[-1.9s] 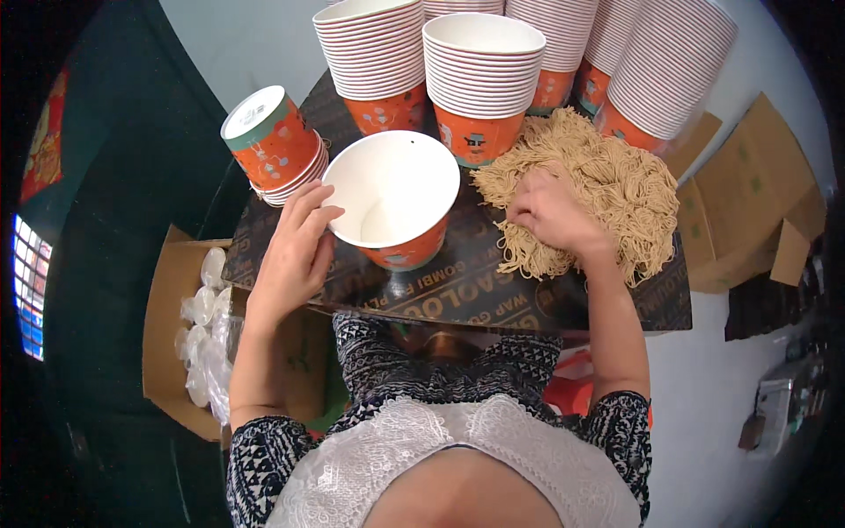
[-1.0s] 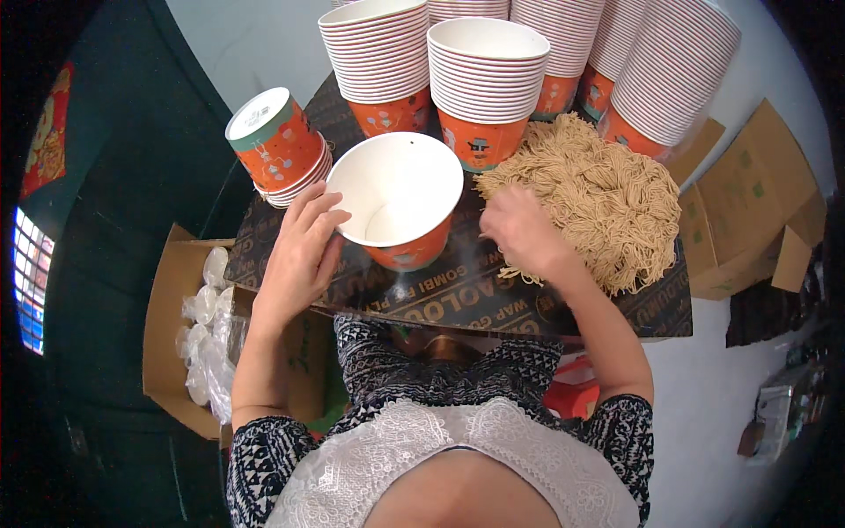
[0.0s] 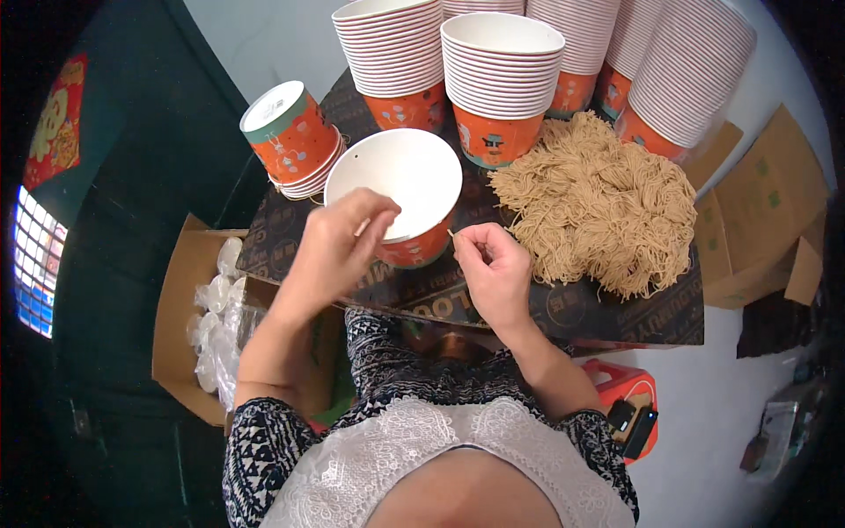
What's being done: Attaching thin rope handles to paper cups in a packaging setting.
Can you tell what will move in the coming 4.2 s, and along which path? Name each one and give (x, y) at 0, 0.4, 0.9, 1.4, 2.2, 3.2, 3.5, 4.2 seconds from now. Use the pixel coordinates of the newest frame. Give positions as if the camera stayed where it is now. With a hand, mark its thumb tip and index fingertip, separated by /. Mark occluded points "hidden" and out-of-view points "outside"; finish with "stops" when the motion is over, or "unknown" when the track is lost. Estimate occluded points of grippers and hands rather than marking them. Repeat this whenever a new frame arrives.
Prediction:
orange paper cup with white interior: (396, 197) (395, 198) (396, 197) (392, 199) (389, 208) (399, 217) (399, 216) (396, 222)
thin tan rope piece: (456, 238) (447, 231) (443, 225) (432, 249) (435, 255) (449, 214) stops
left hand: (391, 220)/(392, 212) (415, 217)/(426, 211) (427, 225)/(435, 221) (418, 211)/(415, 214) (414, 224)/(402, 230) (445, 225)/(437, 238) (445, 222)/(437, 230) (448, 231)/(443, 232)
right hand: (456, 238)/(459, 241) (451, 232)/(453, 234) (446, 230)/(449, 232) (433, 287)/(438, 276) (457, 259)/(447, 260) (474, 232)/(464, 225) (464, 241)/(460, 224) (451, 243)/(456, 238)

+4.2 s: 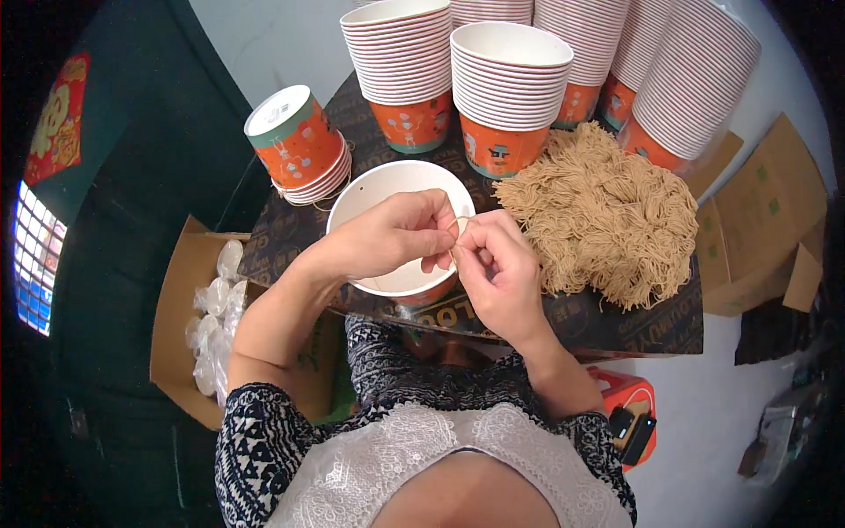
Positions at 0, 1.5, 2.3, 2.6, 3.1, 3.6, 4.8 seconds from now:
orange paper cup with white interior: (403, 232) (393, 225) (390, 220) (390, 219) (396, 214) (398, 221) (398, 225)
thin tan rope piece: (458, 224) (453, 240) (450, 237) (453, 230) (448, 225) (445, 242) (441, 227)
left hand: (455, 242)/(450, 242) (442, 246)/(450, 233) (435, 254)/(456, 227) (441, 245)/(456, 225) (434, 258)/(461, 235) (427, 244)/(446, 222) (436, 244)/(446, 215)
right hand: (457, 254)/(462, 249) (461, 245)/(464, 238) (450, 240)/(442, 234) (458, 243)/(446, 237) (457, 246)/(442, 236) (460, 237)/(451, 233) (444, 246)/(451, 242)

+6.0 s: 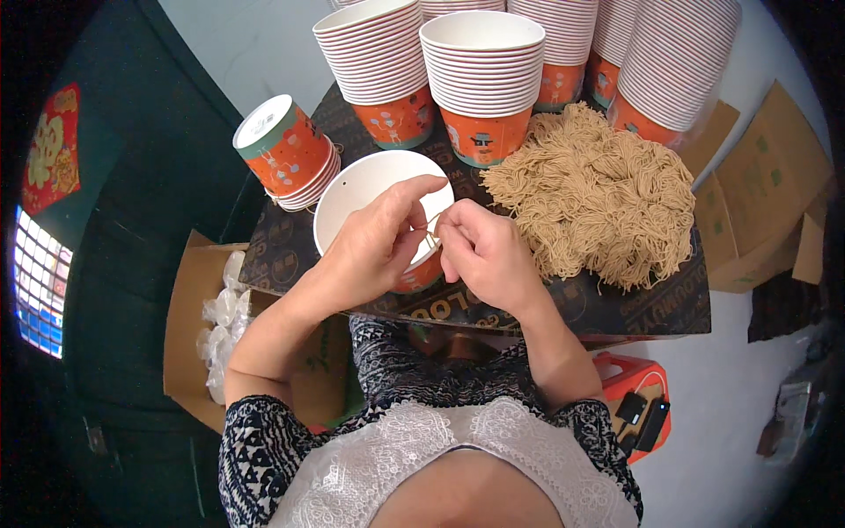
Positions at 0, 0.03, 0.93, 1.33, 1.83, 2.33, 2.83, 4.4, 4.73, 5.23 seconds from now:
thin tan rope piece: (430, 232) (431, 232) (439, 229) (437, 237) (441, 250) (446, 248) (438, 247) (445, 256) (451, 269) (470, 274)
left hand: (412, 240)/(437, 180) (413, 239)/(438, 180) (414, 233)/(440, 167) (404, 229)/(428, 168) (414, 249)/(445, 203) (425, 262)/(458, 226) (427, 258)/(455, 208) (413, 250)/(416, 245) (409, 244)/(406, 244) (329, 220)/(355, 205)
right hand: (443, 232)/(440, 238) (444, 232)/(442, 237) (448, 243)/(452, 241) (452, 266)/(456, 261) (452, 255)/(454, 250) (449, 244)/(455, 238) (445, 255)/(449, 245) (457, 265)/(457, 258) (485, 287)/(479, 282) (529, 277)/(513, 262)

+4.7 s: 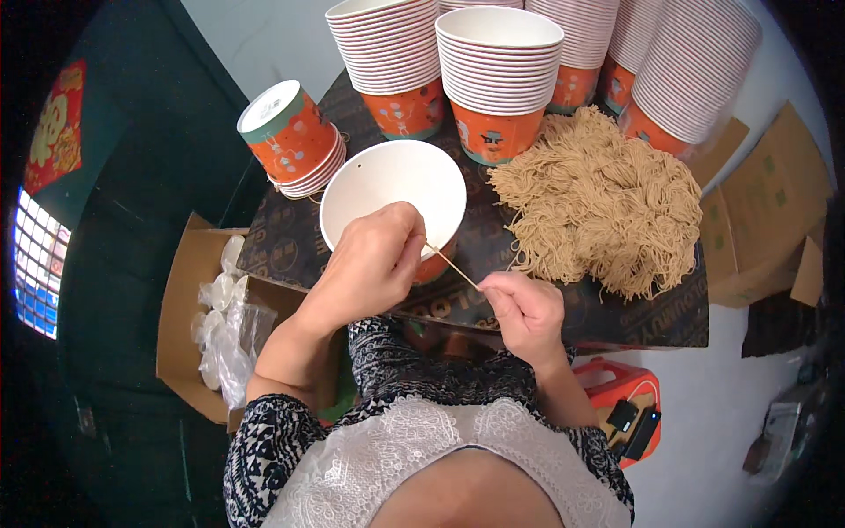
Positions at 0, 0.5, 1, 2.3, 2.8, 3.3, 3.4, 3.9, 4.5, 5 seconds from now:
orange paper cup with white interior: (393, 211) (402, 213) (419, 205) (416, 200) (416, 200) (420, 200) (414, 205) (392, 217) stops
thin tan rope piece: (454, 268) (473, 275) (568, 251) (485, 225) (473, 232) (484, 215) (487, 214) (466, 208) (461, 205) (461, 203)
left hand: (413, 241)/(410, 241) (332, 211)/(360, 197) (407, 259)/(408, 249) (458, 313)/(458, 324) (441, 320)/(435, 322) (385, 250)/(381, 234) (393, 257)/(386, 248) (386, 257)/(380, 251) (399, 237)/(405, 231) (428, 248)/(437, 240)
right hand: (487, 288)/(483, 283) (533, 282)/(518, 265) (654, 365)/(599, 340) (524, 275)/(512, 241) (458, 320)/(454, 304) (517, 252)/(519, 252) (495, 259)/(498, 257) (460, 260)/(466, 262) (450, 257)/(456, 259) (447, 256)/(452, 255)

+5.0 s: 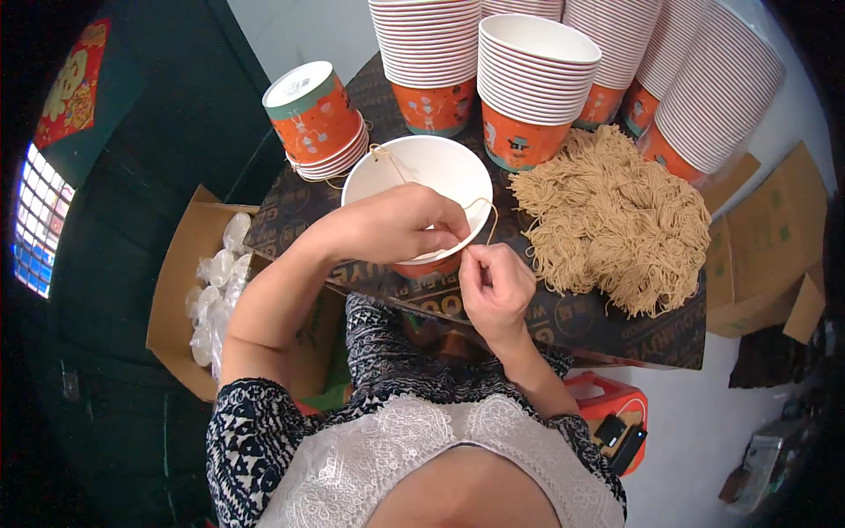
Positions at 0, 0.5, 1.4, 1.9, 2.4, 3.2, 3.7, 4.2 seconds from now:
thin tan rope piece: (486, 202) (487, 206) (480, 226) (478, 220) (477, 225) (476, 225) (481, 227) (483, 226)
left hand: (449, 243)/(459, 236) (439, 230)/(434, 231) (470, 242)/(468, 240) (469, 241)/(471, 240) (470, 244)/(472, 234) (471, 246)/(468, 233) (479, 247)/(471, 235) (482, 245)/(476, 233)
right hand: (465, 254)/(472, 253) (496, 252)/(499, 238) (494, 219)/(492, 205) (502, 209)/(492, 195) (489, 241)/(491, 223) (481, 239)/(486, 223) (484, 238)/(491, 230) (481, 233)/(489, 233)

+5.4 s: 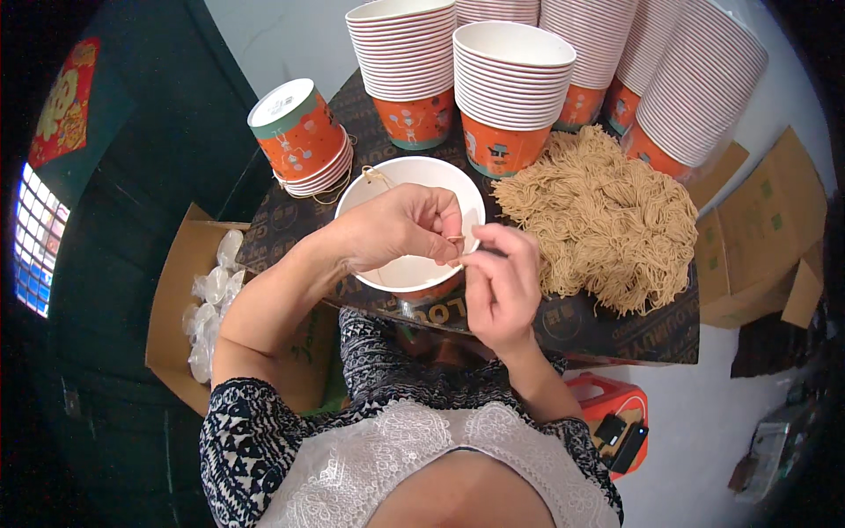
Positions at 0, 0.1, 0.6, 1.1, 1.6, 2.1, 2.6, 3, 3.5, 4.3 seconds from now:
orange paper cup with white interior: (411, 228) (409, 228) (409, 226) (417, 212) stops
thin tan rope piece: (461, 247) (460, 245) (462, 249) (450, 251) (445, 255) (442, 250) stops
left hand: (456, 259)/(453, 242) (456, 260)/(454, 242) (448, 257)/(453, 242) (437, 248)/(449, 234) (436, 253)/(444, 239) (432, 255)/(442, 233) (434, 257)/(432, 244) (434, 252)/(433, 237) (438, 253)/(430, 240) (438, 255)/(437, 232)
right hand: (467, 263)/(469, 254) (476, 259)/(476, 247) (470, 255)/(469, 246) (460, 258)/(455, 243) (452, 254)/(450, 248) (454, 256)/(454, 251) (453, 257)/(455, 250) (457, 254)/(447, 243) (456, 252)/(440, 229) (451, 255)/(445, 221)

